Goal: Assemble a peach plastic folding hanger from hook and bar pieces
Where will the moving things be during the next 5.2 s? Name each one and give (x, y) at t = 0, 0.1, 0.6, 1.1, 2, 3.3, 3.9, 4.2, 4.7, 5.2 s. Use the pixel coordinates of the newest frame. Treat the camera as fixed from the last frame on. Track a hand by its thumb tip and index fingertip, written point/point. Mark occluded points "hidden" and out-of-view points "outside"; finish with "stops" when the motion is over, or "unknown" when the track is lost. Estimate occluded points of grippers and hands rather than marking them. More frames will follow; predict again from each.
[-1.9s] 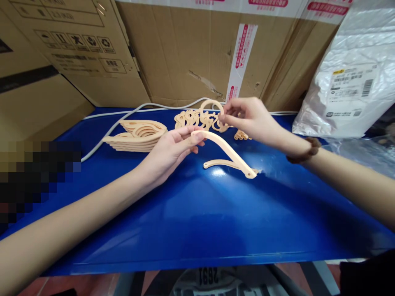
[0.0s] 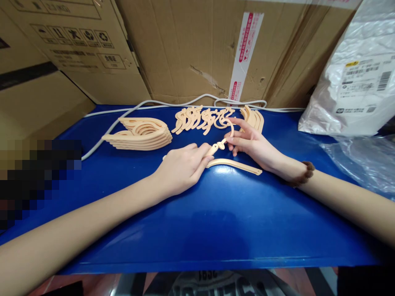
peach curved hanger bar: (191, 153) (192, 153) (190, 152) (189, 152) (189, 152) (194, 166) (193, 170) (193, 172) (189, 176) (189, 175)
peach hanger hook: (231, 132) (231, 132) (231, 132) (232, 133) (231, 136) (218, 131) (222, 135) stops
left hand: (212, 157)/(206, 159) (212, 157)/(208, 158) (212, 157)/(210, 155) (210, 158)/(209, 155) (212, 158)/(209, 157) (219, 146)/(220, 149) (223, 148)/(222, 155) (224, 152)/(224, 155) (220, 156)/(221, 155) (221, 157)/(221, 157)
right hand: (227, 141)/(225, 120) (227, 142)/(224, 121) (227, 142)/(225, 124) (225, 143)/(226, 124) (225, 146)/(220, 125) (234, 164)/(235, 165) (235, 167)/(239, 169) (234, 168)/(231, 166) (233, 168)/(233, 166) (233, 170)/(234, 169)

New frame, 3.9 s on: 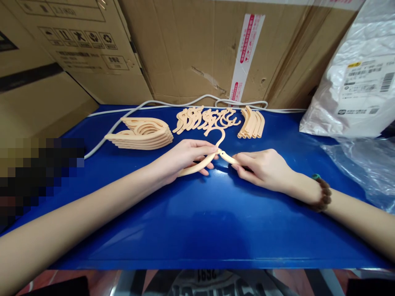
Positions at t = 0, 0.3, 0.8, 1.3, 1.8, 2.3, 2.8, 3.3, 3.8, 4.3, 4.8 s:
peach curved hanger bar: (193, 169) (193, 171) (189, 175) (189, 174) (192, 173) (203, 170) (188, 164) (187, 163) (187, 164) (191, 165) (226, 176)
peach curved hanger bar: (236, 163) (236, 165) (235, 166) (235, 167) (232, 167) (232, 167) (241, 168) (241, 144) (234, 142) (230, 145) (236, 144)
peach hanger hook: (222, 136) (224, 140) (222, 141) (223, 138) (224, 138) (226, 143) (233, 146) (227, 146) (227, 142) (223, 144) (231, 149)
left hand: (222, 148)/(222, 155) (223, 152)/(224, 155) (220, 156)/(221, 156) (221, 157)/(221, 157) (222, 155)/(223, 157) (221, 157)/(221, 165) (227, 171)/(214, 167) (228, 167)/(211, 167) (225, 168)/(213, 167) (230, 175)/(216, 171) (227, 179)/(225, 172)
right hand: (235, 167)/(239, 169) (233, 168)/(231, 166) (233, 168)/(233, 166) (233, 170)/(234, 169) (231, 170)/(238, 172) (231, 172)/(237, 173) (235, 174)/(235, 169) (240, 165)/(236, 156) (238, 165)/(231, 152) (236, 168)/(227, 160) (242, 154)/(245, 156)

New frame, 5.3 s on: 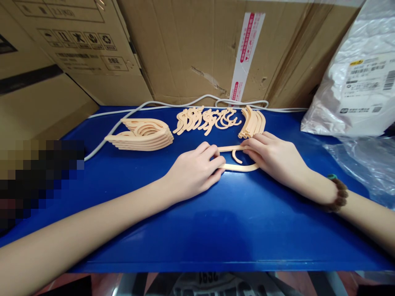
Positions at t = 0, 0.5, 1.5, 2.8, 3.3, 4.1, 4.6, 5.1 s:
peach curved hanger bar: (231, 167) (230, 166) (235, 166) (237, 167) (237, 165) stops
peach curved hanger bar: (236, 148) (235, 148) (246, 137) (252, 136) (254, 136) (254, 132) stops
peach hanger hook: (236, 155) (235, 152) (241, 145) (246, 146) (247, 145) (247, 141) stops
small peach hanger extension piece: hidden hidden hidden hidden (215, 128) (216, 156) stops
left hand: (224, 168)/(220, 165) (211, 138)/(212, 139) (207, 113)/(202, 105) (211, 110)/(202, 105) (223, 111)/(218, 124) (219, 161)/(215, 161) (218, 162)/(211, 167) (217, 159)/(211, 167)
right hand: (245, 150)/(244, 149) (233, 168)/(234, 161) (237, 171)/(233, 169) (237, 171)/(231, 163) (238, 170)/(227, 158) (236, 167)/(237, 163) (234, 167)/(233, 159) (235, 166)/(237, 161)

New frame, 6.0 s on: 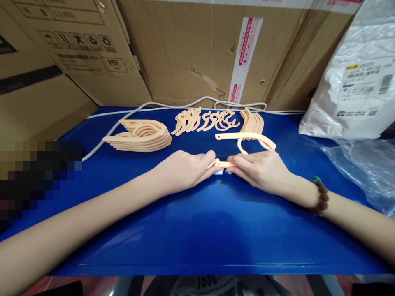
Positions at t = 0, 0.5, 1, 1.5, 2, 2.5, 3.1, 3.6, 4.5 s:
peach curved hanger bar: (232, 164) (232, 166) (232, 169) (229, 172) (228, 174) (229, 168) (230, 161) (230, 170) (227, 169)
peach curved hanger bar: (246, 136) (242, 141) (240, 144) (241, 142) (239, 142) (243, 142) (235, 141) (235, 144) (240, 136)
peach hanger hook: (240, 144) (237, 148) (236, 150) (237, 150) (235, 150) (238, 149) (231, 148) (232, 152) (234, 144)
small peach hanger extension piece: (212, 163) (215, 165) (215, 168) hidden hidden hidden hidden hidden (202, 133)
left hand: (217, 170)/(206, 166) (217, 169)/(203, 168) (217, 172)/(204, 170) (217, 174)/(203, 174) (217, 179)/(204, 176) (217, 170)/(205, 170) (209, 163)/(202, 162) (204, 171)/(201, 172) (198, 158)/(207, 160)
right hand: (229, 169)/(232, 165) (228, 171)/(229, 168) (228, 173)/(228, 171) (229, 177)/(226, 169) (228, 178)/(223, 170) (229, 174)/(229, 167) (243, 152)/(243, 153) (239, 153)/(236, 152) (242, 150)/(236, 145)

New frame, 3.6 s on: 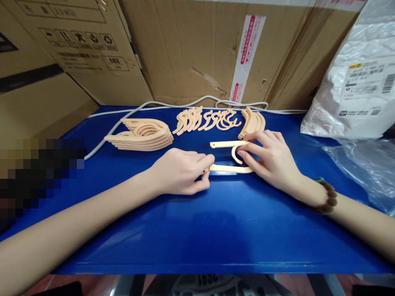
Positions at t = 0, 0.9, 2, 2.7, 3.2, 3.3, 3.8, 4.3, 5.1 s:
peach curved hanger bar: (232, 169) (229, 168) (227, 169) (228, 168) (228, 169) (228, 169) (228, 170) (223, 174) (207, 169)
peach curved hanger bar: (237, 143) (242, 136) (246, 132) (250, 130) (249, 130) (249, 130) (246, 132) (238, 149) (220, 188)
peach hanger hook: (235, 151) (236, 143) (237, 137) (243, 135) (243, 134) (242, 135) (239, 136) (229, 152) (217, 170)
small peach hanger extension piece: hidden (204, 132) (220, 143) (228, 151) (227, 151) (228, 153) (217, 164) (215, 154) (220, 163)
left hand: (206, 170)/(203, 171) (200, 158)/(209, 160) (215, 168)/(212, 153) (216, 168)/(215, 158) (216, 168)/(213, 159) (216, 168)/(214, 160) (215, 168)/(216, 168) (206, 157)/(211, 151) (214, 170)/(217, 166)
right hand: (241, 153)/(238, 152) (245, 149)/(238, 145) (244, 149)/(244, 145) (247, 146)/(248, 141) (246, 146)/(247, 141) (246, 146)/(247, 141) (247, 146)/(246, 145) (244, 160)/(238, 160) (231, 176)/(230, 174)

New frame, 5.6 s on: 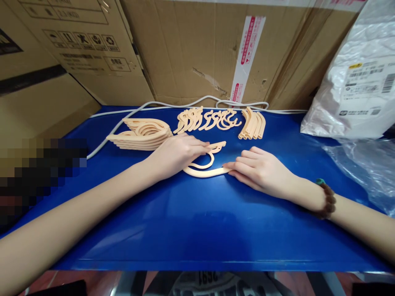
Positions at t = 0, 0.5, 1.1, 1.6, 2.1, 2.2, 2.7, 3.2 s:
spare peach curved hanger bar: (264, 123) (264, 123) (264, 124) (279, 132) (276, 130) (272, 128) (265, 125) (263, 124)
left hand: (206, 151)/(212, 151) (203, 149)/(207, 152) (206, 148)/(209, 151) (199, 148)/(201, 156) (198, 148)/(203, 157) (199, 149)/(205, 158) (201, 149)/(205, 157) (203, 152)/(208, 158)
right hand: (231, 173)/(226, 167) (233, 171)/(226, 165) (270, 131)/(266, 128) (274, 131)/(281, 127) (271, 128)/(278, 134) (269, 129)/(272, 127) (269, 131)/(265, 125) (269, 132)/(263, 126)

